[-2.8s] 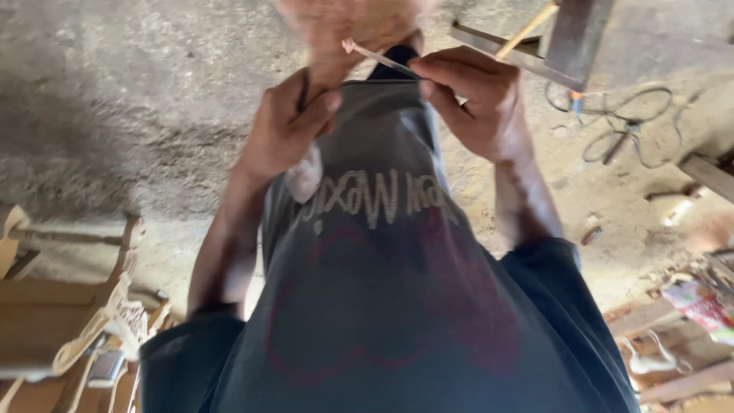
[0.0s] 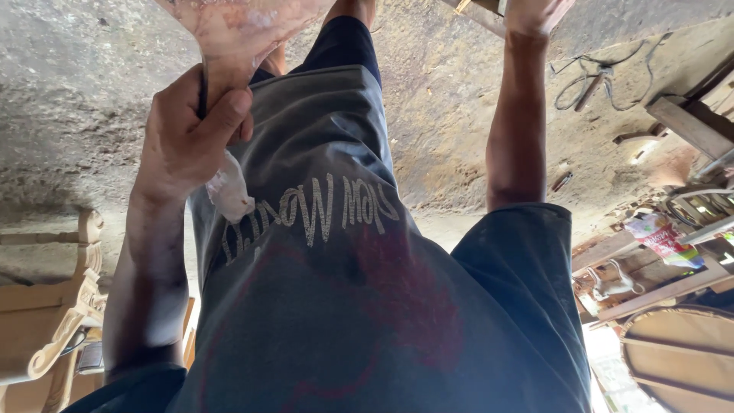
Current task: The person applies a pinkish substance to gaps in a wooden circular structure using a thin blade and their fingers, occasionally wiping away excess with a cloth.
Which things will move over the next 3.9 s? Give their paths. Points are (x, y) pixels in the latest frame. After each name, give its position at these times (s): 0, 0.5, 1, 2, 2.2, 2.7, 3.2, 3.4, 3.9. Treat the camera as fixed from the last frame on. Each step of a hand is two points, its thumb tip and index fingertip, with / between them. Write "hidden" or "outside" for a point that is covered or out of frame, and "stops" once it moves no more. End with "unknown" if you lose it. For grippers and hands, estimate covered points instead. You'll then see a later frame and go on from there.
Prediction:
wooden paddle with pink putty: (239, 16) (251, 8) (321, 7) outside outside outside outside outside outside
thin knife with dark handle: hidden hidden hidden hidden (510, 47) (520, 44) (531, 40) (478, 22) (424, 146)
crumpled white paper wrapper: (229, 189) (223, 178) (255, 158) (278, 139) (274, 138) (262, 143) (257, 133) (234, 77) (238, 6)
left hand: (243, 91)/(239, 106) (244, 80)/(244, 96) (297, 69)/(285, 79) (346, 40)/(331, 44) (342, 43)/(329, 45) (327, 43)/(311, 49) (320, 30)/(311, 29) outside outside

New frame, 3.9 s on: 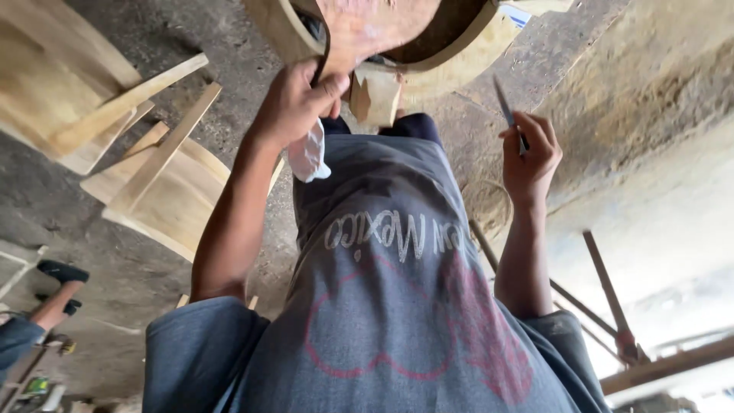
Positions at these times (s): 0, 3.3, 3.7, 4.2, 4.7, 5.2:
wooden paddle with pink putty: (369, 21) outside outside outside outside outside
crumpled white paper wrapper: (307, 153) (405, 148) stops
left hand: (348, 77)/(346, 90) (442, 80)/(407, 58) (438, 74)/(402, 58) (436, 72)/(400, 55) (436, 75)/(404, 48) (442, 75)/(408, 52)

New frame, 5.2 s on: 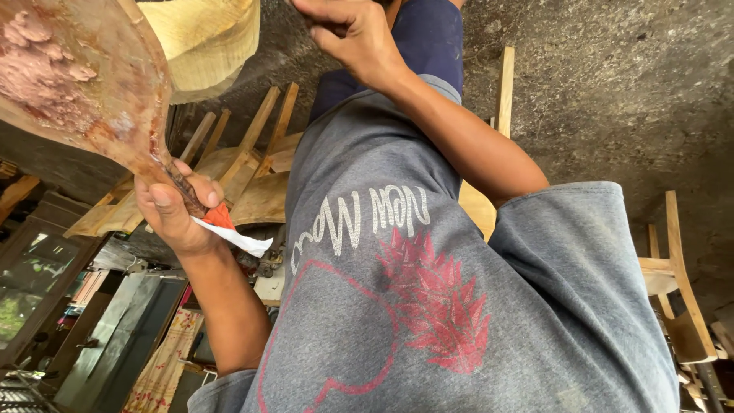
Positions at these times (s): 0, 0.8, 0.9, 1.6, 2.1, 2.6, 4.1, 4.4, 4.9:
wooden paddle with pink putty: (83, 78) (76, 76) (76, 76) (84, 77) (96, 92) (122, 116) hidden outside outside
thin knife with dark handle: hidden hidden hidden (312, 8) hidden hidden outside outside outside
crumpled white paper wrapper: (231, 232) (229, 232) (229, 232) (231, 231) (229, 231) (234, 224) (337, 243) (397, 89) (288, 200)
left hand: (153, 197)/(174, 166) (151, 199)/(176, 169) (150, 199)/(175, 169) (155, 197)/(180, 170) (158, 199)/(180, 167) (159, 161)/(185, 155) (320, 160)/(351, 141) outside (249, 144)/(255, 150)
right hand: (312, 31)/outside (343, 19)/outside (345, 22)/outside (352, 28)/(328, 1) (345, 29)/(340, 23) (370, 21)/(376, 25) outside outside outside

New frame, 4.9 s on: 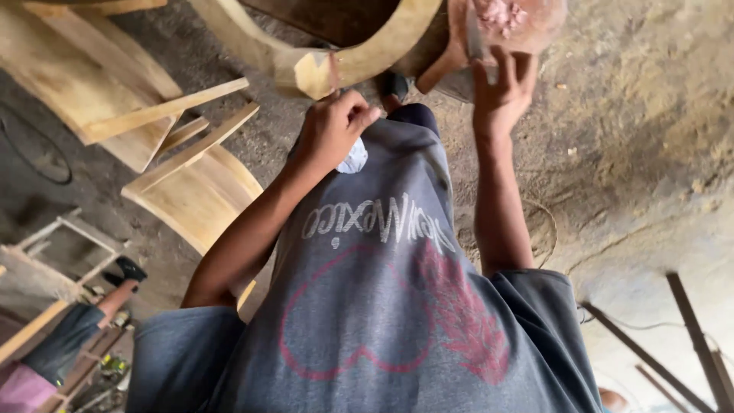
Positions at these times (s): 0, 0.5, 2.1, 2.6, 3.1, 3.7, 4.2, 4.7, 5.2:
thin knife with dark handle: (479, 52) (313, 41) stops
crumpled white paper wrapper: (353, 156) (269, 104) (234, 41) (234, 86) (246, 84) (252, 81) (257, 44) (262, 24) (257, 22)
left hand: (373, 106)/(358, 110) (256, 98)/(237, 69) unknown
right hand: (480, 57)/(493, 49) (293, 109)/(299, 91) (286, 48)/(289, 52) (250, 53)/(245, 17) (258, 31)/(257, 23) (243, 55)/(245, 17) (279, 31)/(286, 28) (274, 25)/(281, 18) (259, 34)/outside

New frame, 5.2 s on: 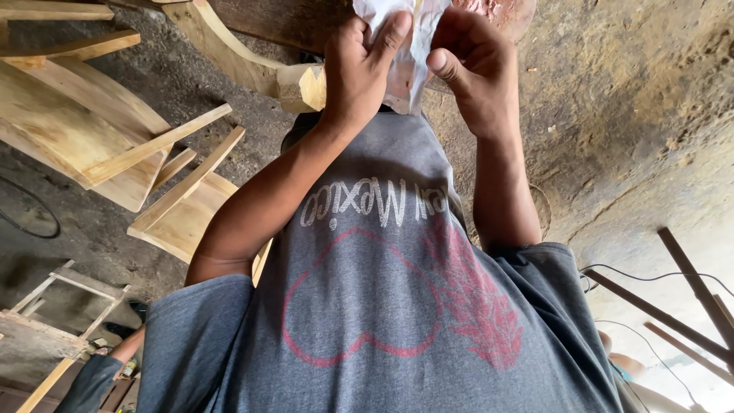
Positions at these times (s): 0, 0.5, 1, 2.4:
crumpled white paper wrapper: (407, 48) (388, 31) hidden hidden
torn white paper strip with red and blue print: hidden (445, 55) (479, 35) (300, 122)
left hand: (403, 25)/(396, 50) (392, 9)/(384, 15) unknown
right hand: (434, 63)/(436, 27) (442, 59)/(438, 56) (476, 46)/(473, 47) (299, 128)/(298, 119)

